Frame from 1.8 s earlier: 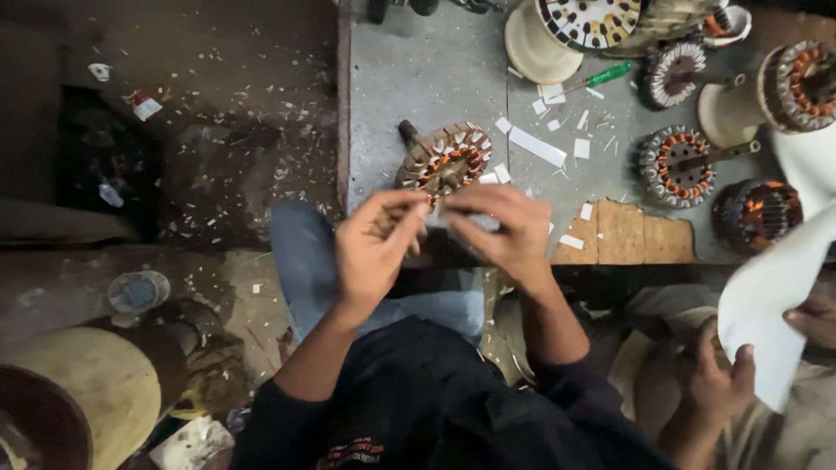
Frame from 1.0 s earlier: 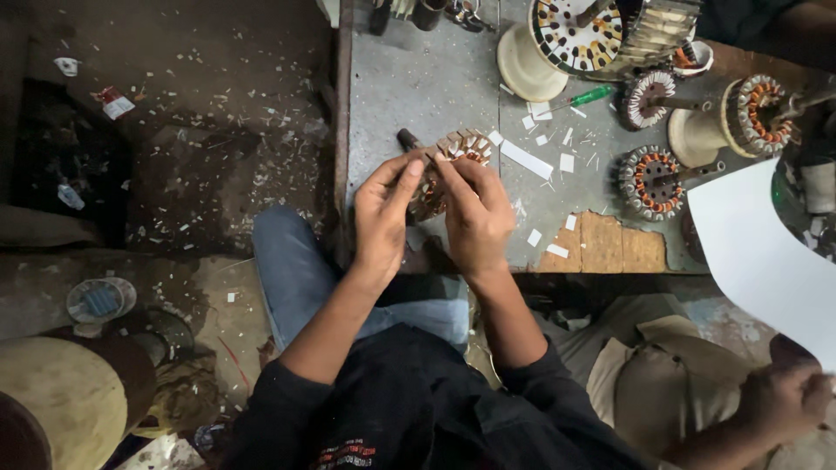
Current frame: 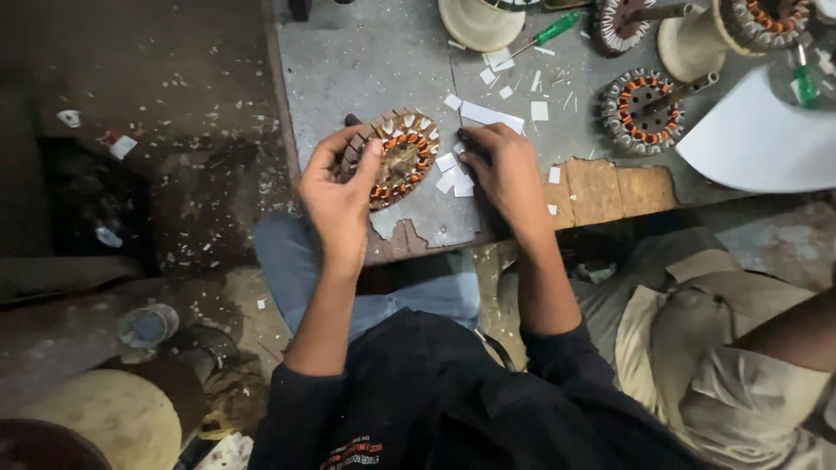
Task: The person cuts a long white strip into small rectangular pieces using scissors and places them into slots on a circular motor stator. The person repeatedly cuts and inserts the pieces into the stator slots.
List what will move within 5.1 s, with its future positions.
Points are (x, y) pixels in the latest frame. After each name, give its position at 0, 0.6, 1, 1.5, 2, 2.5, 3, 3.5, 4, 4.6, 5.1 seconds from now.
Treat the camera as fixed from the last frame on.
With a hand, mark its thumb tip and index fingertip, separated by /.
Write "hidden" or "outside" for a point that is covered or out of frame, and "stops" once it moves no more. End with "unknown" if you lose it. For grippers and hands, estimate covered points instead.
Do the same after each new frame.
round copper-wound stator with shaft: (389, 158) (382, 160) (383, 157) (383, 157) (383, 157) (395, 139) (398, 147) (398, 155) (409, 159) (418, 151) (418, 151)
small white paper piece: (460, 148) (481, 218) (472, 236) (420, 235) (398, 172) (373, 142) (381, 147) hidden hidden hidden hidden
small white paper piece: (464, 187) (464, 187) (464, 187) (464, 187) (464, 187) (464, 187) (464, 187) (464, 187) (485, 189) (467, 208) hidden
left hand: (374, 147)/(362, 133) (370, 149)/(357, 135) (416, 231)/(406, 219) (416, 244)/(414, 234) (343, 197)/(334, 181) (366, 159)/(368, 138) (369, 156)/(373, 135) (375, 160)/(368, 132) (393, 143)/(384, 125) (446, 222)/(444, 209) (400, 202)/(395, 188)
right hand: (464, 158)/(464, 135) (494, 245)/(488, 223) (482, 236)/(485, 225) (432, 237)/(430, 225) (407, 183)/(404, 167) (381, 159)/(382, 144) (394, 155)/(396, 128) (480, 150)/(482, 139) (479, 199)/(485, 179) (482, 223)/(480, 205) (454, 205)/(454, 187)

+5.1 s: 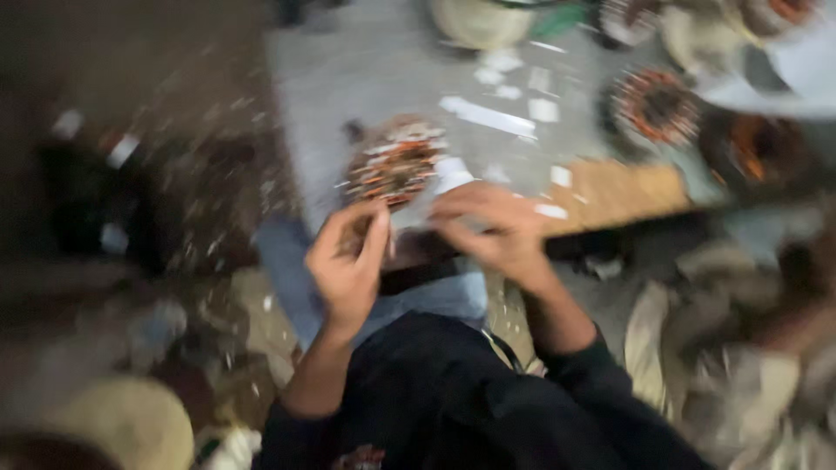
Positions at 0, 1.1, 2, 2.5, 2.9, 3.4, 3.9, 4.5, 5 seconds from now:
round copper-wound stator with shaft: (395, 164) (362, 168) (353, 169) (353, 169) (370, 163) (373, 157) (358, 160) (350, 184) (350, 184)
small white paper piece: (458, 195) (458, 195) (398, 236) (377, 235) (365, 165) (375, 148) hidden hidden hidden
small white paper piece: (449, 167) (449, 167) (449, 167) (449, 167) (441, 166) (430, 163) (419, 161) (424, 212) (385, 221)
left hand: (378, 225)/(373, 211) (332, 179)/(323, 149) (396, 240)/(386, 228) (353, 241)/(349, 229) (329, 183)/(330, 164) (346, 179)/(346, 154) (344, 149)/(332, 131) (382, 230)/(369, 216) (365, 236)/(361, 224)
right hand: (433, 226)/(431, 209) (412, 159)/(411, 143) (423, 242)/(421, 224) (388, 252)/(373, 233) (358, 187)/(354, 169) (368, 170)/(368, 156) (436, 170)/(423, 151) (432, 208)/(431, 185) (388, 250)/(374, 227)

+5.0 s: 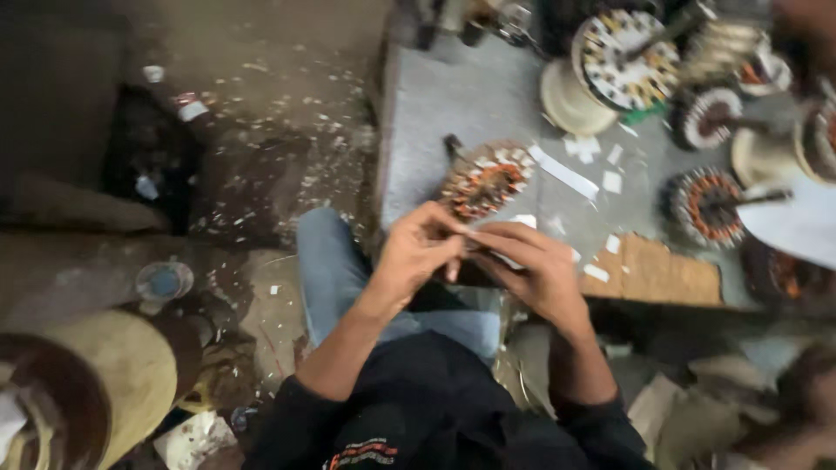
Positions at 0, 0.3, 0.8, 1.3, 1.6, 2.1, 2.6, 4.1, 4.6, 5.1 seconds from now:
round copper-wound stator with shaft: (487, 181) (487, 181) (496, 178) (507, 177) (502, 184) (492, 182) (490, 178) (486, 180) (476, 184) (470, 181)
small white paper piece: (468, 236) (490, 191) (481, 162) (491, 158) hidden hidden hidden hidden hidden hidden
small white paper piece: (526, 221) (526, 221) (526, 221) (526, 221) (526, 221) (541, 228) (485, 243) hidden hidden hidden
small white paper piece: (514, 222) (514, 222) (514, 222) (514, 222) (514, 222) (514, 222) (514, 222) (511, 226) (508, 235) (490, 290)
left hand: (466, 236)/(465, 225) (461, 185)/(461, 167) (462, 175)/(474, 163) (472, 172)/(482, 156) (483, 178)/(480, 153) (481, 178)/(464, 150) (475, 249)/(474, 237) (475, 170)/(473, 149) (471, 185)/(456, 150) (416, 232)/(412, 215)
right hand: (482, 256)/(481, 231) (500, 201)/(508, 183) (487, 179)/(495, 165) (508, 176)/(516, 163) (565, 203)/(569, 185) (540, 235)/(546, 220) (491, 252)/(491, 236) (528, 229)/(524, 211) (512, 246)/(505, 225) (500, 301)/(501, 287)

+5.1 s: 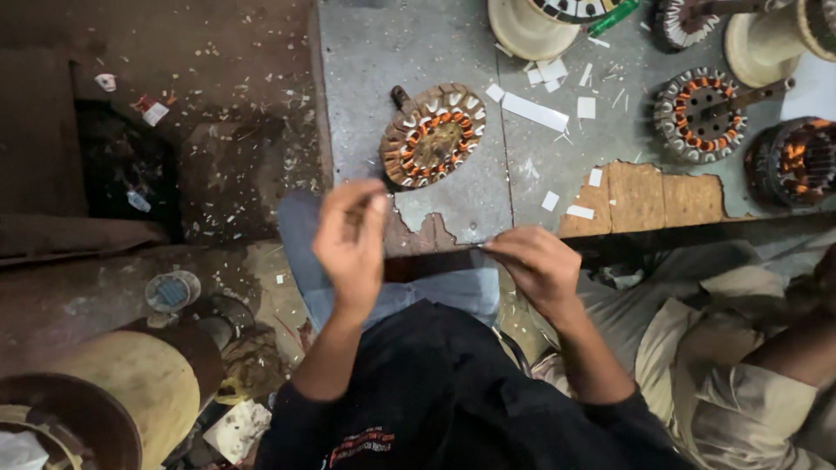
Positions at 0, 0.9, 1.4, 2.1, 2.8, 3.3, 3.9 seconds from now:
round copper-wound stator with shaft: (432, 136) (432, 136) (432, 136) (463, 91) (468, 93) (457, 88) (450, 103)
small white paper piece: (481, 244) (454, 230) (514, 223) hidden hidden hidden hidden
left hand: (383, 202)/(375, 185) (432, 239)/(425, 232) (416, 152)/(399, 129) (460, 93)/(466, 75) (457, 91)/(474, 74) (440, 90)/(454, 73) (423, 104)/(430, 78)
right hand: (493, 254)/(491, 239) (481, 259)/(475, 239) (505, 243)/(507, 227) (474, 116)/(487, 82) (471, 116)/(482, 80) (480, 108)/(486, 78) (473, 141)/(486, 107)

